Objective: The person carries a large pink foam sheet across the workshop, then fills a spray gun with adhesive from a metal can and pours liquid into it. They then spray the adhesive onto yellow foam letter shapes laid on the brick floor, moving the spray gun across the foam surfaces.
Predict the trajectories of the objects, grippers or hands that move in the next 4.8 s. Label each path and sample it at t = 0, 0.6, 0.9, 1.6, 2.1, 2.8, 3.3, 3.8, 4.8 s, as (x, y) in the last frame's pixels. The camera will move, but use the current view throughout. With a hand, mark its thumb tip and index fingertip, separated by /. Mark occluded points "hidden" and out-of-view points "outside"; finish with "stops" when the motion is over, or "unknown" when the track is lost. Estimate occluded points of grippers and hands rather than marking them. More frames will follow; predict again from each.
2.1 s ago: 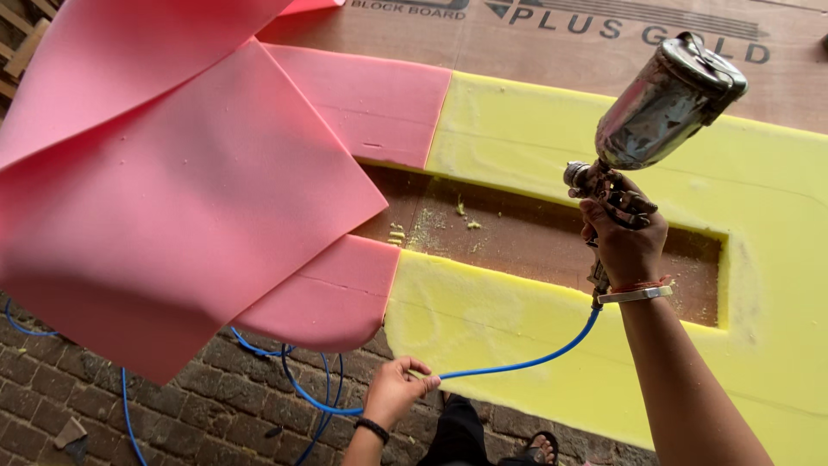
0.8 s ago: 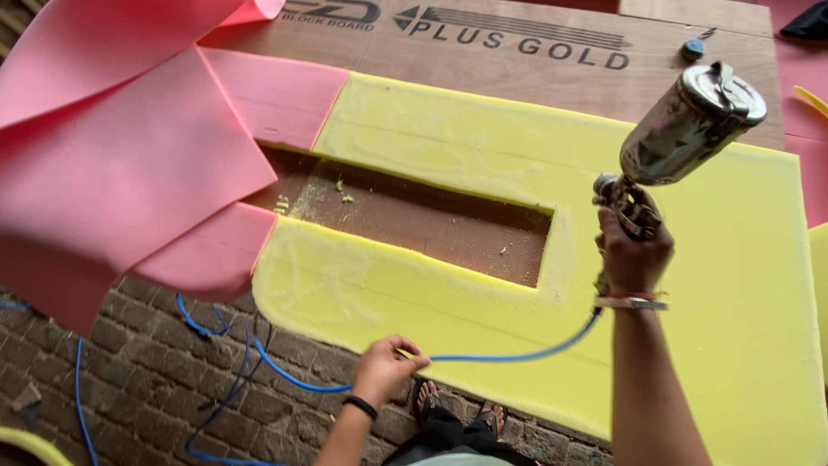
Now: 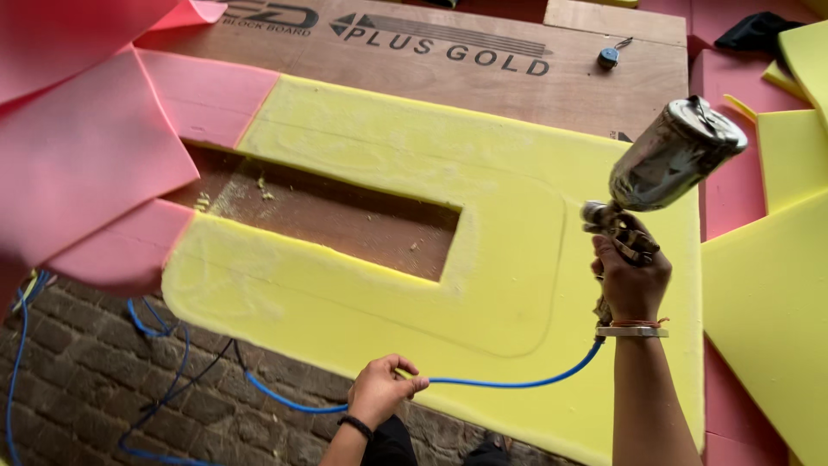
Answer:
metal spray gun: (643, 188) (659, 296) (669, 235) (815, 291) outside (762, 251) (608, 176) (497, 129) (275, 221)
blue air hose: (440, 381) (400, 428) (367, 440) (412, 427) (459, 436) (433, 438) (360, 458) (291, 455) (154, 417)
left hand: (427, 381)/(414, 377) (492, 431)/(475, 413) (462, 421)/(442, 408) (511, 425)/(493, 410) (559, 443)/(539, 425) (529, 429)/(508, 410) (449, 410)/(432, 402) (375, 389)/(358, 385) (244, 384)/(234, 372)
right hand: (600, 235)/(617, 215) (638, 345)/(644, 318) (629, 288)/(641, 261) (743, 324)/(746, 324) (801, 357)/(816, 345) (720, 300)/(728, 275) (580, 232)/(586, 204) (473, 188)/(475, 166) (275, 276)/(278, 247)

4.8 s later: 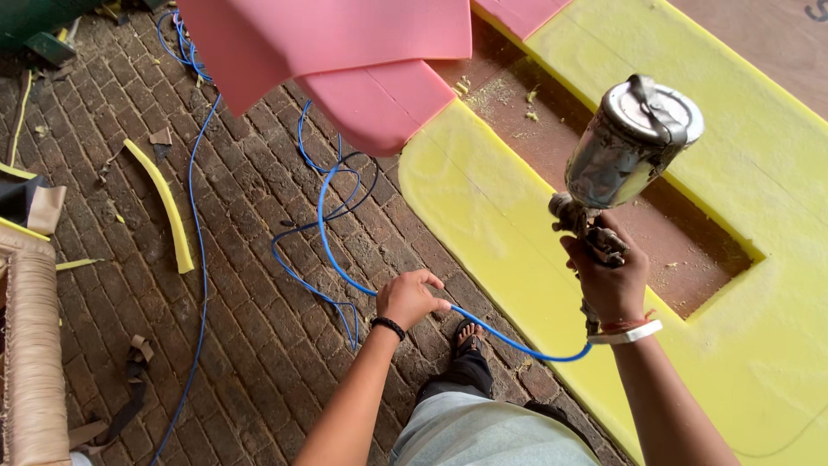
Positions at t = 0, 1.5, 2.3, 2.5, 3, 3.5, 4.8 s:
metal spray gun: (604, 184) (681, 394) (574, 387) (551, 373) outside outside outside
blue air hose: (365, 290) (426, 329) (339, 288) (321, 276) (406, 340) (467, 430) (466, 402)
left hand: (449, 309)/(439, 289) (487, 398)/(488, 371) (391, 355)/(398, 331) (372, 342)/(380, 319) (429, 434)/(443, 412) outside outside/(537, 456)
right hand: (566, 244)/(581, 212) (615, 426)/(640, 401) (513, 403)/(526, 390) (493, 394)/(512, 379) outside outside outside

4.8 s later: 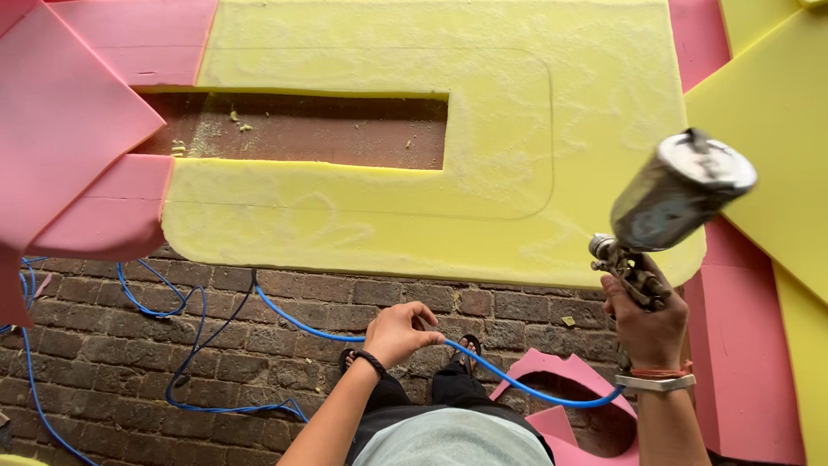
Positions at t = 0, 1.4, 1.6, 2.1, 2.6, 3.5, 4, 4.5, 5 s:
metal spray gun: (647, 229) outside (802, 269) outside (653, 257) (459, 208) (556, 268) (549, 280) (417, 183)
blue air hose: (349, 338) (387, 329) (400, 341) (398, 336) (367, 336) (274, 368) (301, 339) (305, 338) (222, 355)
left hand: (444, 340)/(433, 325) (483, 337)/(471, 330) (496, 358)/(484, 346) (492, 344)/(480, 336) (458, 347)/(446, 329) (360, 352)/(347, 336) (388, 366)/(386, 339) (390, 372)/(391, 342) (313, 347)/(305, 323)
right hand: (607, 277)/(624, 250) (743, 266)/(758, 253) (732, 308)/(736, 304) (756, 273)/(773, 260) (612, 300)/(616, 290) (445, 263)/(449, 230) (520, 318)/(534, 292) (517, 335)/(527, 312) (401, 244)/(403, 212)

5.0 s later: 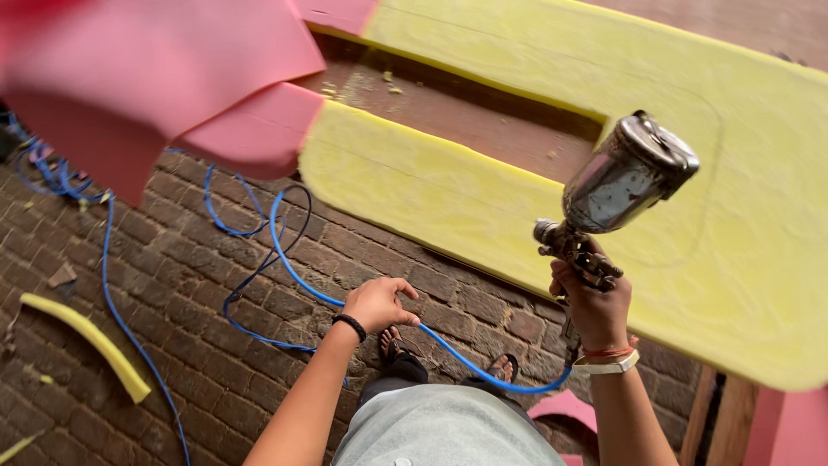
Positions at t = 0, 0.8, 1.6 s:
metal spray gun: (598, 211) (647, 301) outside
blue air hose: (334, 302) (324, 300) (532, 325)
left hand: (417, 325)/(411, 299) (402, 328)/(402, 311) (513, 318)/(504, 311)
right hand: (557, 264)/(567, 233) (592, 329)/(600, 323) outside

